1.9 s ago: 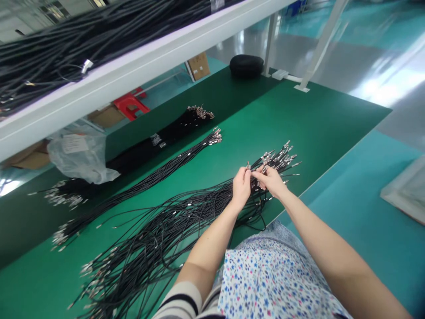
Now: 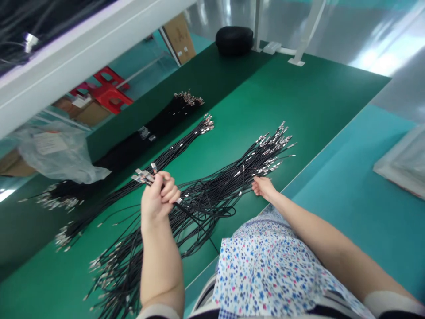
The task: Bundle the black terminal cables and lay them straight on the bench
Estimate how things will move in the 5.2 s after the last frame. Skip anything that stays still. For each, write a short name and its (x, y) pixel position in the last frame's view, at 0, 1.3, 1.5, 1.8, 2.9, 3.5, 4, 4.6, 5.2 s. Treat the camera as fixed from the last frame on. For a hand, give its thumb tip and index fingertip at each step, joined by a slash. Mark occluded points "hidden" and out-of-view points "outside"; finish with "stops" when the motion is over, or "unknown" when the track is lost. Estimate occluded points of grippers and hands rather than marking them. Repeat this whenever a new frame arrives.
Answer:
bunch of black terminal cables: (183, 207) (211, 217) (216, 216) (210, 216) (232, 213) (195, 222) (109, 284) outside (157, 316)
left hand: (159, 173)/(168, 179) (223, 195)/(222, 184) (227, 193)/(228, 190) (211, 183)/(211, 191) (255, 187)/(246, 182) (187, 178)/(193, 181) (36, 227)/(59, 230) outside/(85, 300) outside
right hand: (252, 179)/(253, 186) (220, 211)/(225, 220) (222, 214)/(225, 220) (262, 188)/(259, 186) (259, 176)/(260, 179) (228, 214)/(228, 208) (248, 186)/(251, 187) (178, 209)/(182, 208) (147, 180)/(152, 184)

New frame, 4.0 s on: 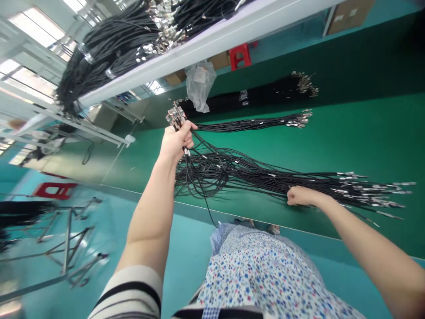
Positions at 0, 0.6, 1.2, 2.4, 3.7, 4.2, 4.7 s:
bunch of black terminal cables: (193, 168) (166, 185) (191, 202) (183, 194) hidden hidden outside
left hand: (192, 121)/(194, 128) (175, 159)/(185, 165) (165, 178)/(170, 185) (174, 153)/(179, 160) unknown
right hand: (289, 201)/(292, 203) (227, 166)/(229, 168) (226, 133)/(226, 138) (283, 164)/(282, 164) unknown

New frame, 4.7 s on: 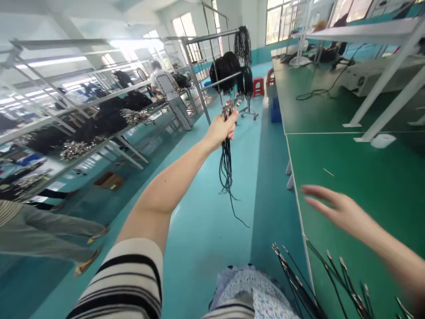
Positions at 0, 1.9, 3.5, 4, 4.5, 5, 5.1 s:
bunch of black terminal cables: (226, 159) (143, 160) hidden hidden hidden hidden hidden
left hand: (240, 107)/(230, 124) outside (355, 269)/(337, 256) unknown

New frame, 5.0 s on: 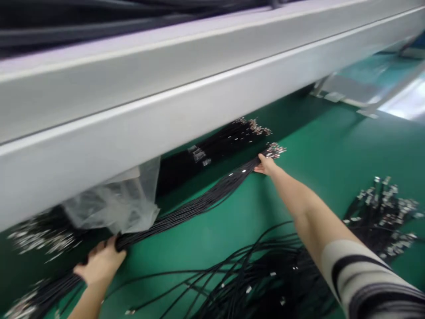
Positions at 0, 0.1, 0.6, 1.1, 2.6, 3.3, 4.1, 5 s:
slim bundle of black terminal cables: (193, 206) (194, 200) (163, 206) stops
bunch of black terminal cables: hidden hidden hidden hidden hidden outside outside (401, 253)
right hand: (258, 154)/(256, 159) (257, 153)/(256, 158) (327, 217)/(327, 216) outside outside outside (424, 239)/(417, 248) (373, 220)/(375, 227)

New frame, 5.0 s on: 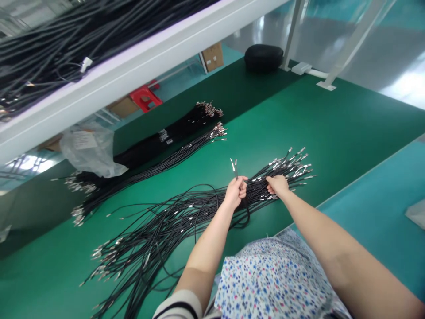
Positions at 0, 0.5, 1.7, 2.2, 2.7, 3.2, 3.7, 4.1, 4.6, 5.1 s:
bunch of black terminal cables: (238, 191) (234, 196) (252, 207) (237, 199) (228, 200) (234, 198) (232, 197) (235, 194) (198, 198) (240, 190)
left hand: (243, 175)/(246, 178) (238, 179)/(242, 180) (256, 201)/(256, 204) (238, 184)/(239, 192) (230, 187)/(232, 189) (235, 184)/(238, 186) (232, 180)/(234, 186) (238, 181)/(240, 185) (199, 180)/(199, 188) (242, 173)/(241, 180)
right hand: (266, 179)/(266, 184) (261, 193)/(265, 196) (255, 191)/(257, 202) (263, 183)/(263, 178) (257, 183)/(262, 185) (249, 214)/(249, 217) (250, 215)/(250, 218) (248, 211)/(247, 214) (284, 185)/(281, 182) (260, 176)/(263, 175)

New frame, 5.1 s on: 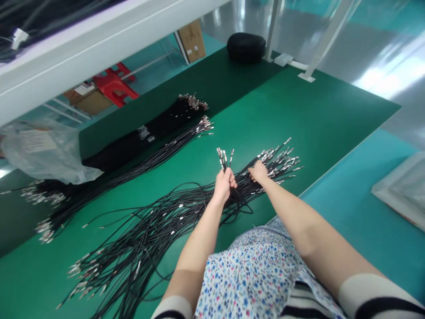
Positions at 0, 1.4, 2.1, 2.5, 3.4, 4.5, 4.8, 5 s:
bunch of black terminal cables: (230, 183) (228, 196) (223, 189) (227, 184) (236, 188) (206, 209) (190, 210) (216, 208)
left hand: (232, 166)/(231, 174) (231, 182)/(232, 189) (225, 171)/(227, 175) (226, 165)/(227, 166) (244, 187)/(244, 192) (212, 191)/(212, 197) (195, 185)/(195, 190) (221, 187)/(219, 195)
right hand: (249, 169)/(253, 167) (258, 173)/(260, 179) (247, 182)/(253, 186) (242, 204)/(248, 207) (240, 178)/(247, 185) (250, 192)/(252, 198) (255, 192)/(256, 198) (266, 202)/(265, 210)

